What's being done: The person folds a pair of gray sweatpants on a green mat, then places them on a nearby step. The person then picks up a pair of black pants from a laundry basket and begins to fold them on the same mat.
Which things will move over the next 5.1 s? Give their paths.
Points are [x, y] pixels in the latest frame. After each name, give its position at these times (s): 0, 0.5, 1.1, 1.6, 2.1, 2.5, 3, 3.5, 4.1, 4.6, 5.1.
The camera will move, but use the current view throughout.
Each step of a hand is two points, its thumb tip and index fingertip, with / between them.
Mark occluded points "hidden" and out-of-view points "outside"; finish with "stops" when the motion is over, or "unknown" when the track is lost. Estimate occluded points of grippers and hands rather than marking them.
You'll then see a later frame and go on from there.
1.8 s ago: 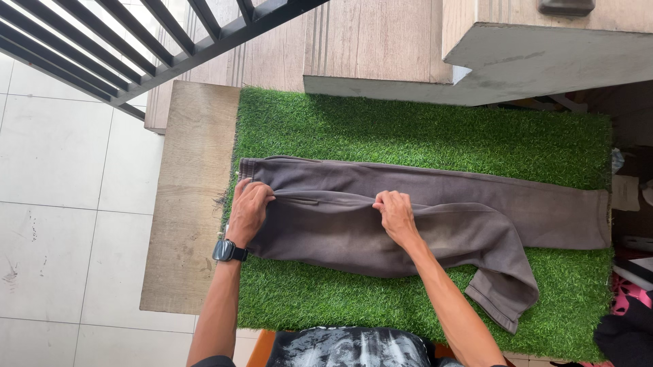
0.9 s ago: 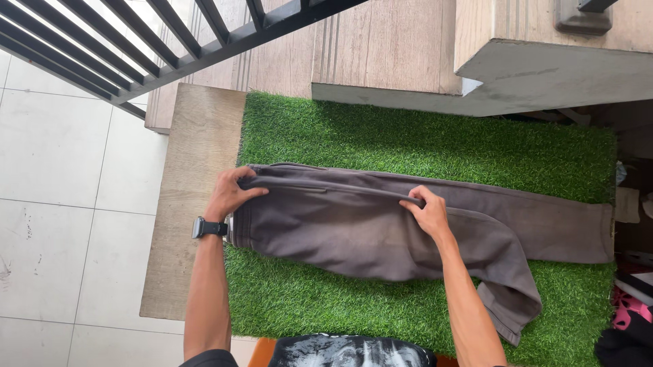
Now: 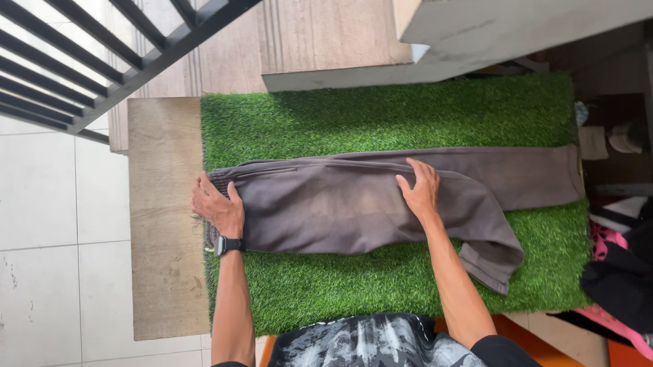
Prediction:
gray sweatpants: [372, 206] [384, 195] [395, 190] [418, 194] [412, 189] [408, 187] [408, 182] [409, 181] [407, 185] [399, 189] [400, 186]
left hand: [231, 184]/[202, 173] [346, 218]/[346, 206] [394, 240]/[411, 220] [401, 226]/[401, 220] [407, 233]/[405, 225] [408, 198]/[404, 197] [387, 166]/[385, 149] [383, 155]/[380, 147] [387, 150]/[383, 146] [381, 151]/[378, 145] [348, 163]/[330, 145]
right hand: [399, 177]/[408, 161] [497, 233]/[511, 230] [505, 243]/[517, 232] [606, 178]/[598, 157] [604, 163]/[602, 149] [558, 194]/[591, 179] [585, 200]/[592, 175] [575, 179]/[576, 138] [566, 143]/[576, 133] [571, 148]/[581, 141] [519, 166]/[550, 145]

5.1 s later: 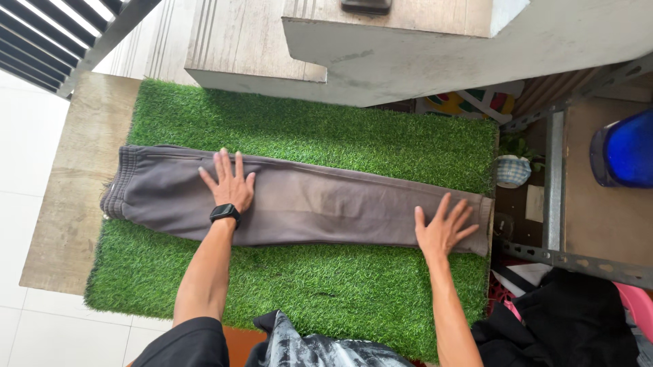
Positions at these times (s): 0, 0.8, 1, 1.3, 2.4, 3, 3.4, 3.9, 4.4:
gray sweatpants: [294, 204] [300, 208] [299, 207] [299, 207] [299, 207] [284, 205] [269, 206] stops
left hand: [251, 173]/[236, 153] [287, 253]/[277, 230] [284, 251]/[282, 233] [282, 247]/[282, 232] [260, 250]/[254, 232] [212, 235]/[210, 231] [218, 236]/[216, 227] [218, 246]/[220, 223] [219, 233]/[222, 222]
right hand: [419, 209]/[452, 194] [479, 245]/[498, 257] [484, 243]/[492, 250] [494, 244]/[494, 244] [467, 234]/[504, 241] [264, 246]/[261, 230] [267, 237]/[262, 229] [267, 247]/[265, 227] [249, 252]/[252, 241]

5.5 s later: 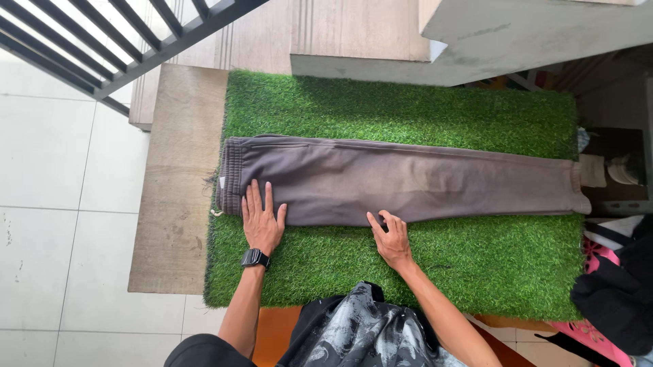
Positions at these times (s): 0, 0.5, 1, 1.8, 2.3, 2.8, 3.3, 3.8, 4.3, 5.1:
gray sweatpants: [391, 183] [397, 184] [401, 187] [415, 183] [391, 179] [402, 181] [394, 181] [404, 181] [424, 183] [439, 183]
left hand: [284, 205]/[266, 183] [338, 212]/[322, 191] [350, 177]/[332, 152] [408, 209]/[389, 193] [415, 214]/[397, 199] [418, 216]/[399, 201] [420, 212]/[409, 198] [543, 214]/[531, 186] [569, 205]/[556, 192] [596, 175]/[554, 167]
right hand: [374, 230]/[368, 213] [370, 239]/[373, 214] [437, 228]/[450, 205] [545, 209]/[549, 200] [568, 198]/[576, 204] [588, 194]/[594, 194] [568, 188]/[573, 194] [587, 191]/[577, 189] [574, 200]/[580, 195] [551, 202]/[563, 191]

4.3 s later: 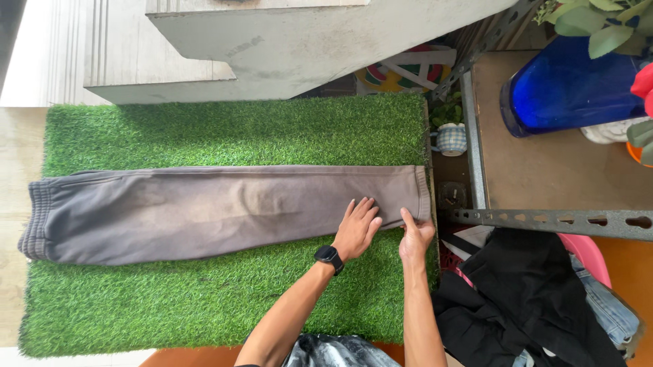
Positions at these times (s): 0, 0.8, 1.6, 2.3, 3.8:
gray sweatpants: [231, 210] [215, 214] [197, 213] [196, 214] [191, 215]
left hand: [378, 220]/[376, 206] [382, 190]/[360, 182] [324, 192]/[316, 175] [295, 199]/[288, 183] [254, 207]/[237, 185]
right hand: [403, 211]/[413, 205] [355, 219]/[363, 208] [346, 228]/[360, 204] [348, 233]/[342, 209] [339, 196]/[342, 181]

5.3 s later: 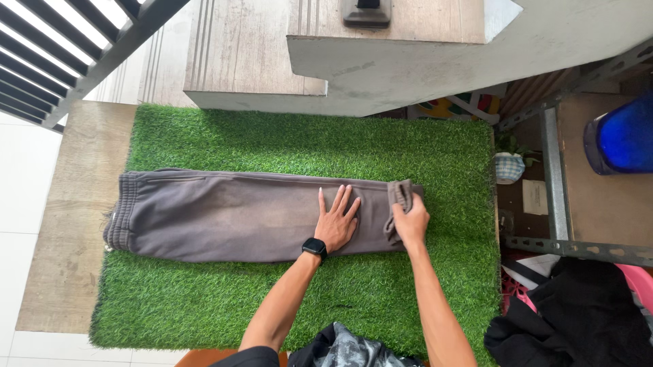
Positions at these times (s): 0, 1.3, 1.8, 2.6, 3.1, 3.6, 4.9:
gray sweatpants: [267, 216] [266, 224] [267, 219] [266, 221] [256, 219] [237, 218] [228, 218]
left hand: [356, 219]/[358, 197] [370, 218]/[352, 188] [352, 218]/[353, 199] [360, 222]/[345, 198] [345, 208]/[341, 197] [329, 195]/[343, 198] [276, 197]/[273, 191]
right hand: [397, 206]/[402, 195] [415, 220]/[426, 215] [399, 228]/[411, 216] [400, 228]/[399, 217] [379, 218]/[382, 200] [337, 213]/[350, 191] [263, 233]/[267, 216]

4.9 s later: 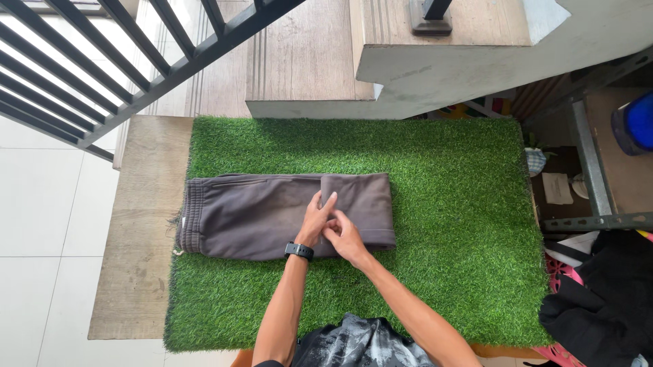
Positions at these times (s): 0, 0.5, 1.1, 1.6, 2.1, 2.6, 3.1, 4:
left hand: [333, 195]/[324, 191] [321, 203]/[316, 195] [322, 209]/[311, 193] [325, 218]/[317, 199] [325, 218]/[318, 199] [331, 210]/[322, 191] [338, 202]/[329, 183] [326, 220]/[324, 192]
right hand: [324, 228]/[325, 213] [352, 227]/[368, 200] [355, 238]/[378, 203] [362, 250]/[388, 210] [372, 245]/[378, 213] [358, 247]/[381, 206] [364, 229]/[383, 202] [364, 234]/[370, 207]

